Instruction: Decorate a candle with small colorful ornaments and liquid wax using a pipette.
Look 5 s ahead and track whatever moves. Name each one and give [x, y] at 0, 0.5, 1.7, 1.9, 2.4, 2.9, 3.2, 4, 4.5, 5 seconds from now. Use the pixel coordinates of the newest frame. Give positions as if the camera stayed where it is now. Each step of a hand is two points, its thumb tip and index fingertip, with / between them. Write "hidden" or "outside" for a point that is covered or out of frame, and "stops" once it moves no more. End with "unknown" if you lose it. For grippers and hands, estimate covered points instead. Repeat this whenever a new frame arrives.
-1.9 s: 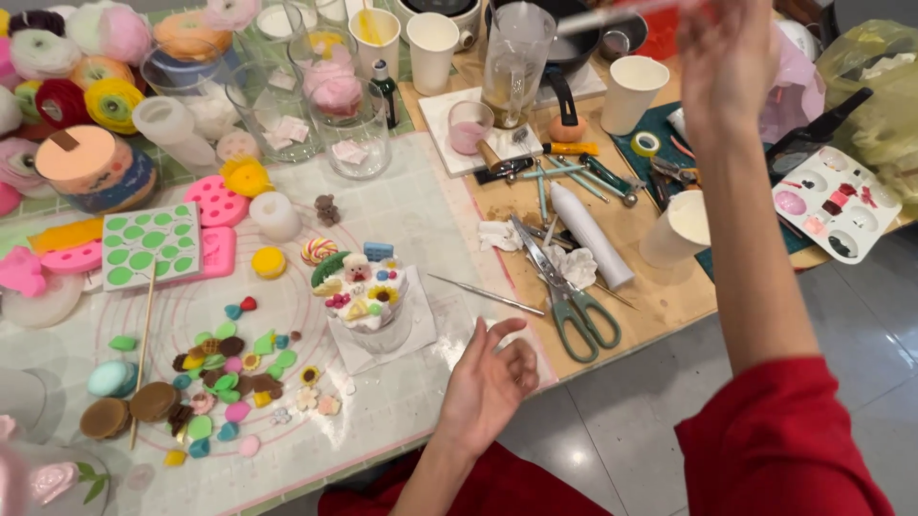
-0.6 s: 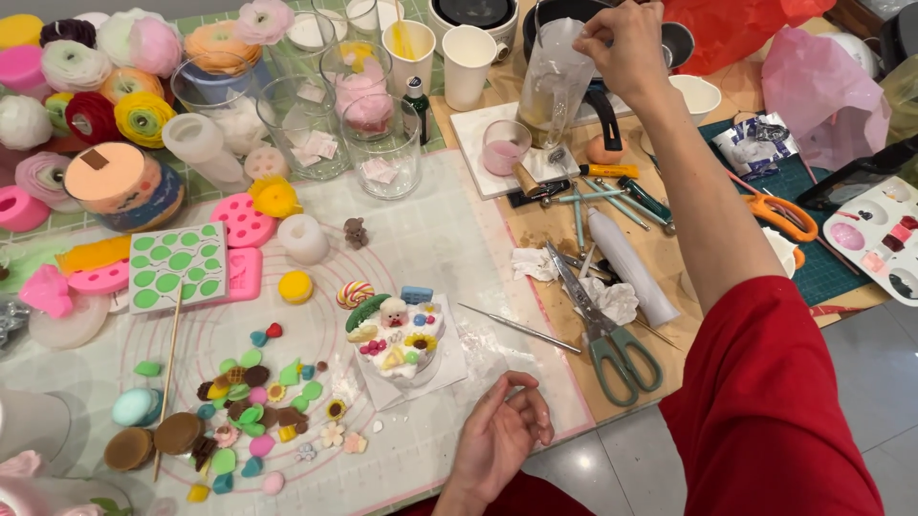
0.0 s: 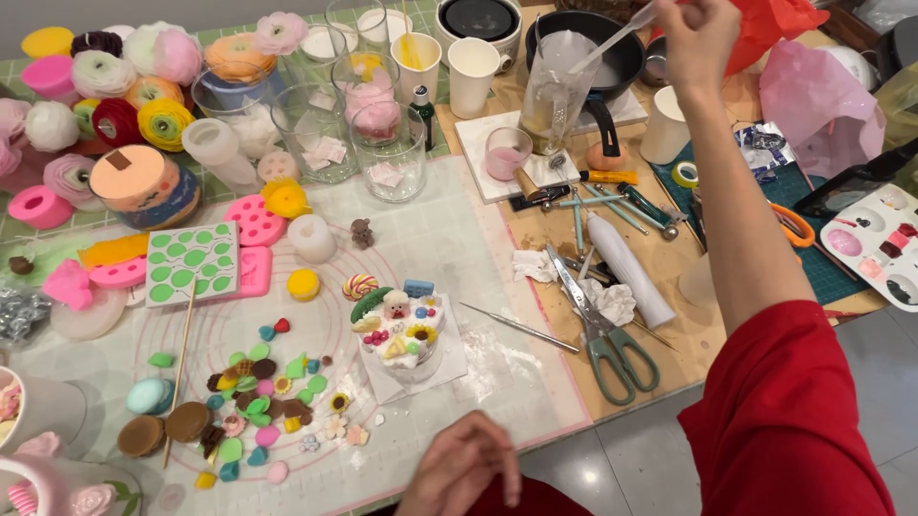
clear plastic pipette: [620, 34] [669, 44] [602, 138] [572, 182] [552, 232] [541, 261] stops
decorated cream-topped candle: [400, 328] [400, 328] [404, 355] [407, 354] [388, 365] [403, 392] [402, 393] [397, 403] stops
left hand: [468, 447]/[503, 446] [340, 421]/[334, 392] [459, 365]/[324, 332] [449, 356]/[322, 330] [427, 395]/[305, 302] [432, 441]/[337, 286] [430, 444]/[343, 286] [429, 457]/[347, 289] stops
right hand: [652, 5]/[657, 1] [740, 23]/[729, 31] [692, 131]/[662, 142] [638, 171]/[610, 176] [623, 203]/[598, 206] [622, 206]/[595, 211] [612, 211]/[589, 214] [612, 211]/[590, 217] stops

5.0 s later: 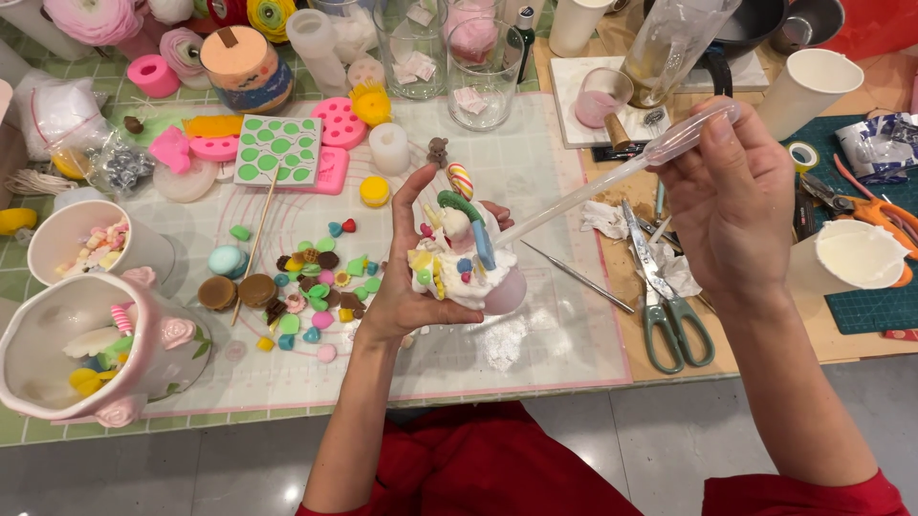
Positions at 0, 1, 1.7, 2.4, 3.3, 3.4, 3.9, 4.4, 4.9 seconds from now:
clear plastic pipette: [625, 173] [626, 176] [629, 176] [634, 179] [635, 183] [637, 183] [647, 182] stops
right hand: [723, 120]/[698, 126] [724, 122]/[699, 127] [729, 125]/[706, 124] [737, 129]/[713, 129] [737, 131]/[715, 131] [740, 132]/[716, 131] [759, 134]/[738, 140] stops

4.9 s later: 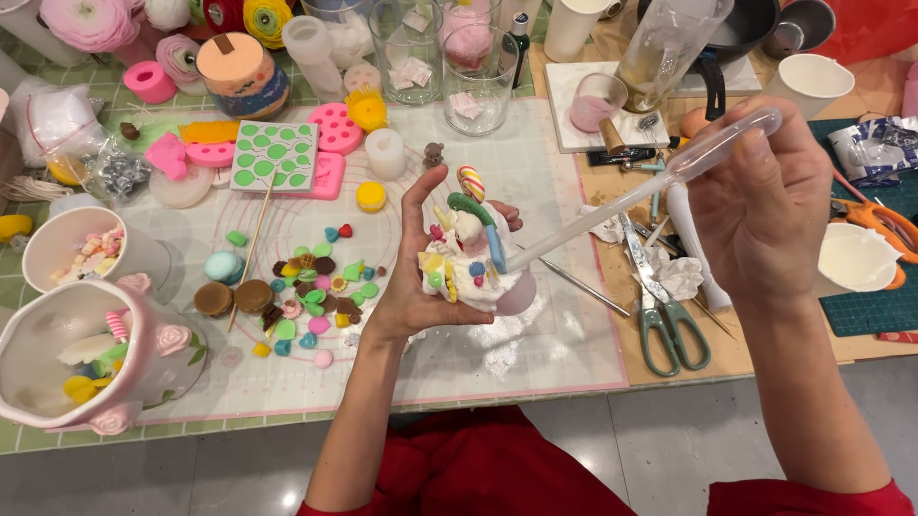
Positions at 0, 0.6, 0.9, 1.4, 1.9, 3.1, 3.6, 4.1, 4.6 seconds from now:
clear plastic pipette: [648, 186] [654, 191] [661, 192] [719, 174] [677, 267] [630, 261] stops
decorated cream-topped candle: [476, 265] [476, 264] [477, 264] [471, 263] [459, 265] [436, 283] [436, 286] [442, 272] [446, 257]
left hand: [488, 323]/[447, 169] [488, 323]/[448, 168] [490, 322]/[448, 168] [485, 322]/[442, 165] [457, 340]/[457, 151] [416, 242]/[467, 161] [419, 293]/[468, 163] [418, 332]/[468, 155] [428, 322]/[468, 153]
right hand: [752, 140]/[735, 144] [762, 141]/[744, 148] [772, 150]/[752, 155] [825, 170]/[803, 169] [684, 302]/[702, 291] [478, 343]/[467, 280] [491, 335]/[479, 292] [497, 320]/[485, 271] [503, 299]/[477, 258]

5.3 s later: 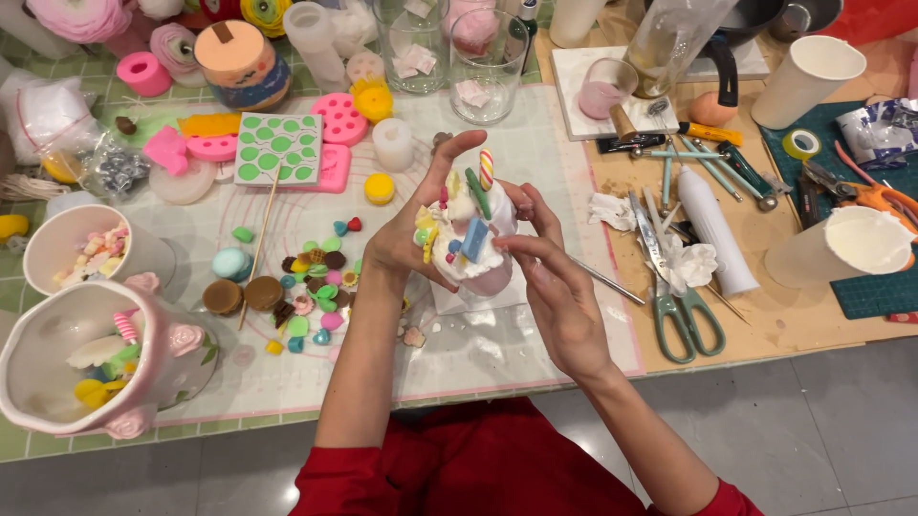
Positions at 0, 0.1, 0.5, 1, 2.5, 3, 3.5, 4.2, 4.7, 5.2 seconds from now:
decorated cream-topped candle: [465, 238] [466, 237] [452, 231] [454, 227] [475, 219] [475, 218] [480, 208] stops
left hand: [452, 300]/[484, 132] [456, 297]/[486, 132] [444, 289]/[461, 126] [446, 289]/[460, 122] [483, 281]/[467, 119] [484, 281]/[465, 118] [500, 263]/[454, 113] [499, 266]/[458, 116] stops
right hand: [533, 270]/[497, 243] [536, 270]/[498, 247] [568, 247]/[558, 215] [598, 219]/[598, 198] [512, 295]/[518, 227] [505, 304]/[512, 235] [500, 300]/[528, 219] [499, 289]/[529, 199] [499, 295]/[528, 207] [507, 301]/[541, 213]

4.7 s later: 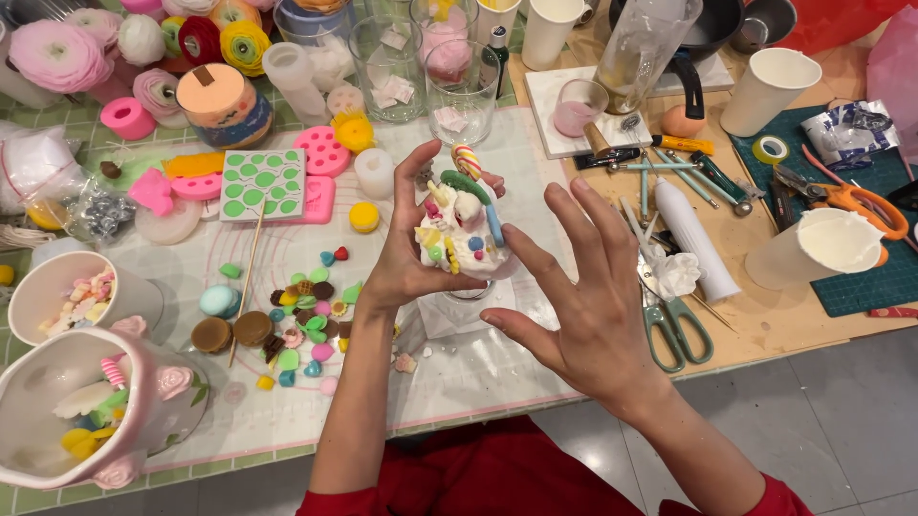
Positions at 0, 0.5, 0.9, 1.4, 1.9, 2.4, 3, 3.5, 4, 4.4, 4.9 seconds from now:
decorated cream-topped candle: [465, 234] [465, 235] [464, 236] [466, 237] [437, 272] [432, 281] [434, 279] [425, 272] [429, 269] [432, 266] [443, 230]
left hand: [484, 289]/[436, 144] [481, 291]/[436, 146] [482, 292]/[438, 147] [484, 292]/[442, 146] [425, 327]/[444, 161] [410, 338]/[440, 173] [415, 338]/[443, 169] [414, 328]/[433, 160] [415, 328]/[435, 158] [422, 327]/[437, 158] [451, 292]/[430, 141]
right hand: [486, 316]/[507, 230] [494, 321]/[519, 235] [497, 316]/[514, 240] [506, 304]/[517, 239] [479, 349]/[491, 274] [444, 371]/[448, 291] [443, 368]/[442, 299] [464, 360]/[476, 292] [471, 368]/[514, 313] [484, 352]/[522, 298] [499, 308]/[543, 252]

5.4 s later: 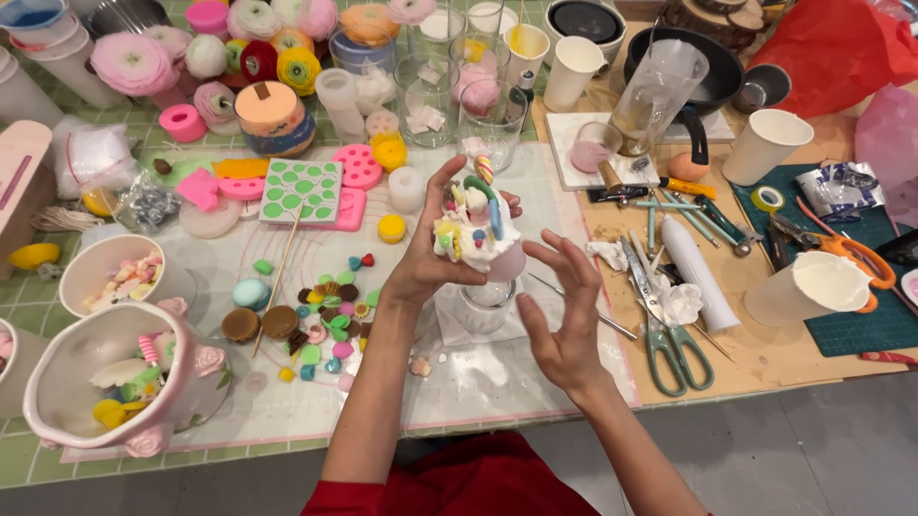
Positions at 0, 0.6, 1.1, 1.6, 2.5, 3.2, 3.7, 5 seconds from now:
decorated cream-topped candle: [478, 229] [494, 209] [495, 203] [494, 205] [493, 201] [486, 206] [483, 205] [502, 176]
left hand: [484, 291]/[468, 158] [517, 252]/[447, 147] [520, 237]/[438, 145] [521, 235]/[438, 146] [521, 233]/[440, 145] [514, 239]/[433, 155] [511, 238]/[426, 155] [541, 206]/[423, 139]
right hand: [522, 301]/[567, 243] [545, 259]/[602, 211] [544, 247]/[593, 198] [541, 253]/[597, 201] [542, 244]/[545, 208] [615, 267]/[619, 237] [609, 259]/[611, 254] [571, 186]/[490, 167]

